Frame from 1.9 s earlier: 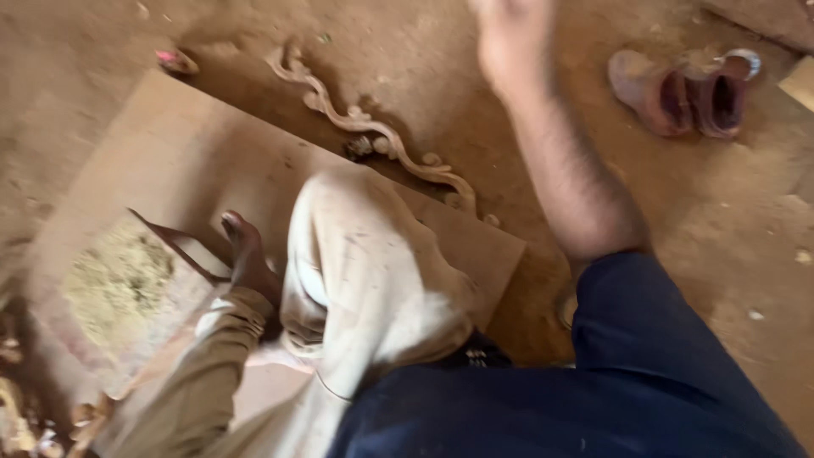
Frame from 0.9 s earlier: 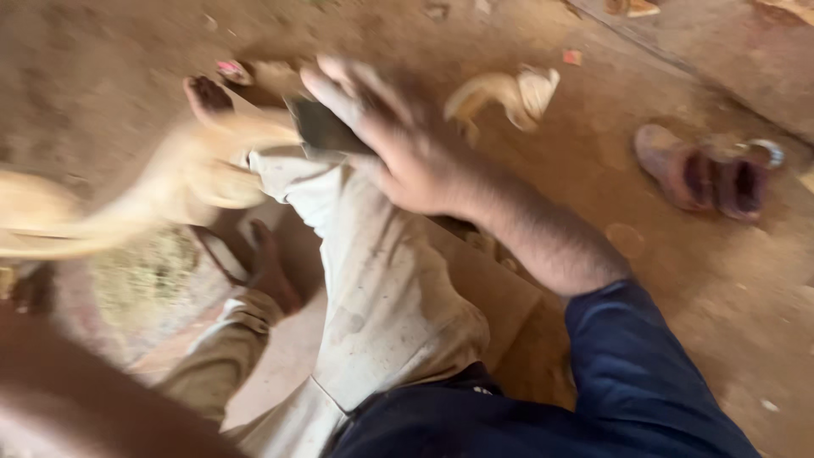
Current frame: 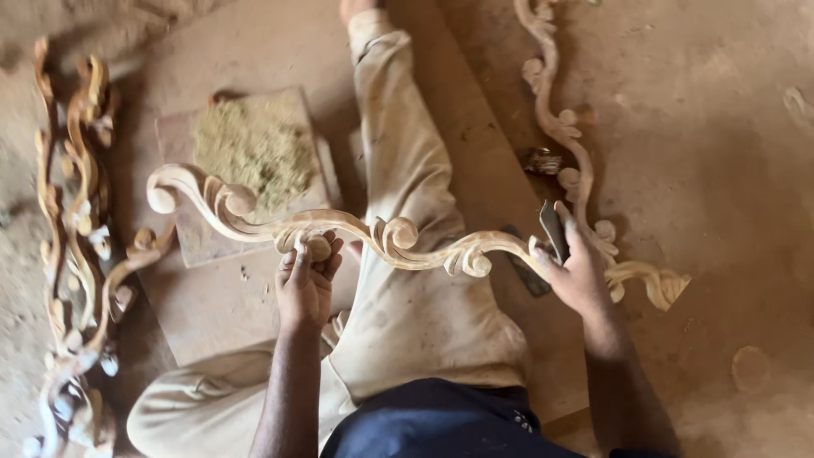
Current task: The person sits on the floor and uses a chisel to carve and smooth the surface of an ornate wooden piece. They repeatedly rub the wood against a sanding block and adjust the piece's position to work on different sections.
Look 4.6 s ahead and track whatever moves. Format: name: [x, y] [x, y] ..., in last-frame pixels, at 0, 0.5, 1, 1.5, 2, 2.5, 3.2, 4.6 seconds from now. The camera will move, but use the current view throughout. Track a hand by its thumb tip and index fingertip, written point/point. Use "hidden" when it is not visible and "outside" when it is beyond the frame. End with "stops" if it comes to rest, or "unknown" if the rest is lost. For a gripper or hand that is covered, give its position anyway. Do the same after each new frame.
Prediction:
pale carved wooden scroll: [410, 258] [383, 257] [385, 260] [401, 266] [405, 275] [408, 284] [387, 288] [285, 142]
small dark sanding block: [553, 230] [518, 227] [528, 227] [529, 229] [554, 229] [555, 219] [420, 237] [256, 294]
left hand: [301, 246]/[315, 238] [293, 258]/[307, 251] [237, 232]/[235, 229] [227, 232]/[231, 233] [252, 261]/[257, 258] [229, 277]/[244, 261] [198, 300]/[203, 291] [271, 310]/[288, 301]
right hand: [534, 250]/[559, 207] [508, 249]/[521, 200] [523, 242]/[534, 196] [522, 251]/[530, 206] [543, 244]/[552, 199] [544, 233]/[558, 191] [424, 246]/[414, 207] [274, 323]/[250, 303]

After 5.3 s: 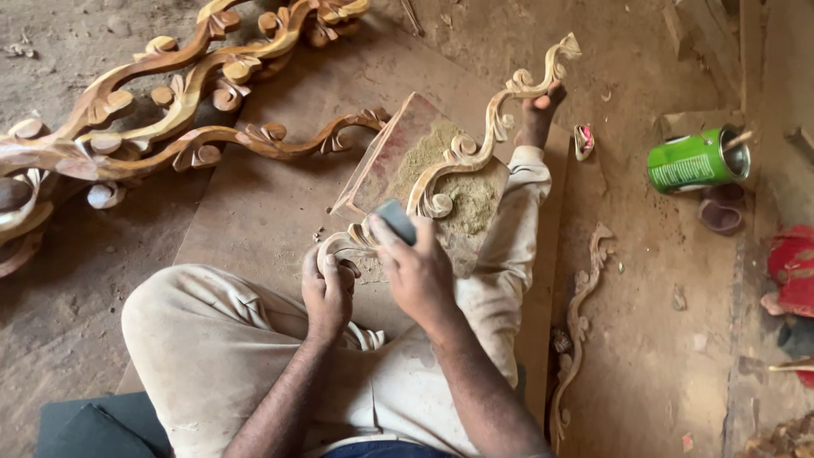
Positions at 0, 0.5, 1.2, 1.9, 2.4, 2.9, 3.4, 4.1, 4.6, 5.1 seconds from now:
pale carved wooden scroll: [463, 160] [460, 159] [449, 154] [424, 143] [462, 134] [531, 188] [555, 298] [546, 305] stops
reddish-brown carved wooden scroll: [191, 141] [191, 141] [191, 141] [191, 141] [191, 141] [191, 141] [191, 141] [191, 141] [131, 96] [157, 86]
small dark sanding block: [396, 223] [391, 207] [396, 253] [369, 270] [422, 256] [450, 246] [445, 241] [445, 225] [444, 214] [440, 229]
left hand: [330, 255]/[336, 243] [332, 252]/[338, 240] [318, 248]/[341, 250] [345, 278]/[342, 245] [381, 271]/[383, 253] [497, 359]/[489, 333] [547, 452]/[542, 431] [534, 417]/[542, 399] [190, 139]/[145, 88] [177, 91]/[148, 76]
right hand: [376, 246]/[371, 215] [377, 231]/[372, 201] [396, 273]/[382, 250] [369, 292]/[367, 255] [408, 283]/[429, 250] [449, 243]/[466, 234] [442, 243]/[448, 234] [446, 236]/[436, 236] [437, 223]/[438, 215] [434, 230]/[437, 221]

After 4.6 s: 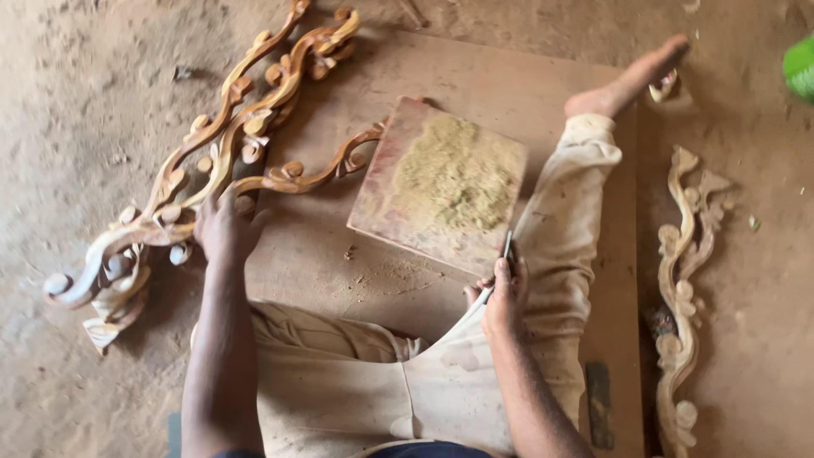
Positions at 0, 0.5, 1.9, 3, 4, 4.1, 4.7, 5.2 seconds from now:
reddish-brown carved wooden scroll: [223, 198] [229, 193] [287, 335] [434, 216] [388, 204] [396, 214] [270, 215] [360, 155]
small dark sanding block: [507, 248] [509, 264] [531, 282] [456, 238] [474, 222] [465, 240] [544, 325] [588, 375]
left hand: [268, 220]/[232, 189] [238, 193]/[216, 188] [376, 327]/[373, 322] [559, 119]/[525, 93] [447, 128]/[433, 117] [444, 144]/[438, 141] [486, 152]/[486, 129] [434, 218]/[445, 241]
right hand: [497, 261]/[503, 249] [499, 267]/[507, 255] [521, 289]/[538, 268] [455, 249]/[460, 208] [463, 256]/[470, 210] [464, 257]/[469, 209] [532, 338]/[538, 300] [573, 312]/[593, 277]

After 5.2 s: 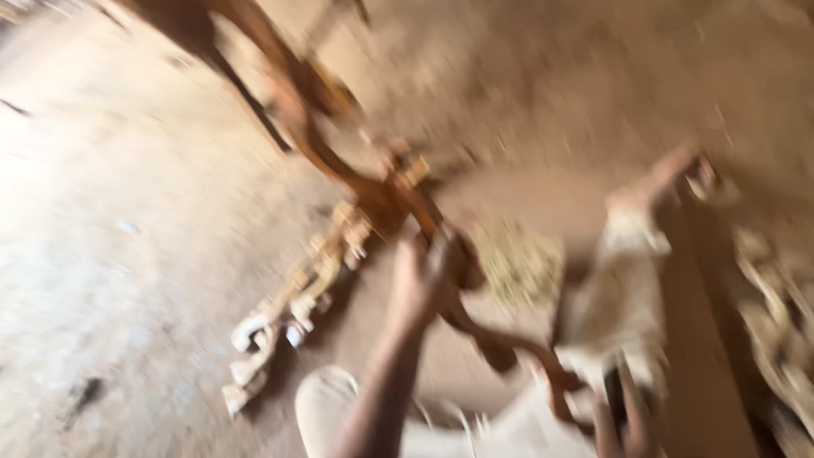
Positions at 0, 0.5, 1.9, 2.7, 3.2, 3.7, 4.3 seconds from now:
reddish-brown carved wooden scroll: [401, 204] [397, 199] [432, 266] [435, 260] [433, 257] [433, 265] [428, 259]
small dark sanding block: [614, 397] [551, 368] [463, 367] [456, 341] [462, 325] [468, 340] [464, 312]
left hand: [454, 234]/[465, 255] [424, 207]/[401, 203] [437, 211]/[426, 208] [443, 212]/[419, 206] [439, 214]/[415, 204] stops
right hand: [593, 335]/[608, 301] [538, 372]/[560, 342] [462, 372]/[457, 342] [464, 369]/[462, 338] [477, 356]/[473, 329] [474, 350]/[472, 333] [471, 338]/[468, 325]

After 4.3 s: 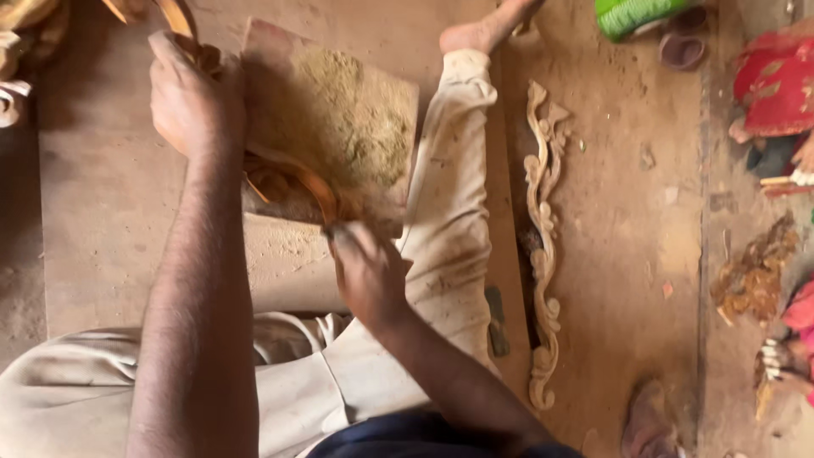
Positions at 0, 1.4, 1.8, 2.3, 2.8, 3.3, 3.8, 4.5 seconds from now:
small dark sanding block: [331, 233] [352, 220] [353, 214] [358, 256] [420, 266] [384, 293] [422, 263] [423, 262]
left hand: [233, 71]/[191, 61] [224, 76]/[179, 68] [225, 68]/[176, 61] [224, 70]/[172, 59] [226, 70]/[169, 46] [229, 70]/[175, 50] [227, 69]/[187, 67] [222, 61]/[178, 72]
right hand: [346, 264]/[341, 250] [350, 218]/[353, 216] [362, 215]/[355, 215] [376, 255]/[362, 255] [407, 268]/[402, 270] [408, 273]/[399, 277] [412, 266]/[408, 272] [426, 268]/[428, 260]

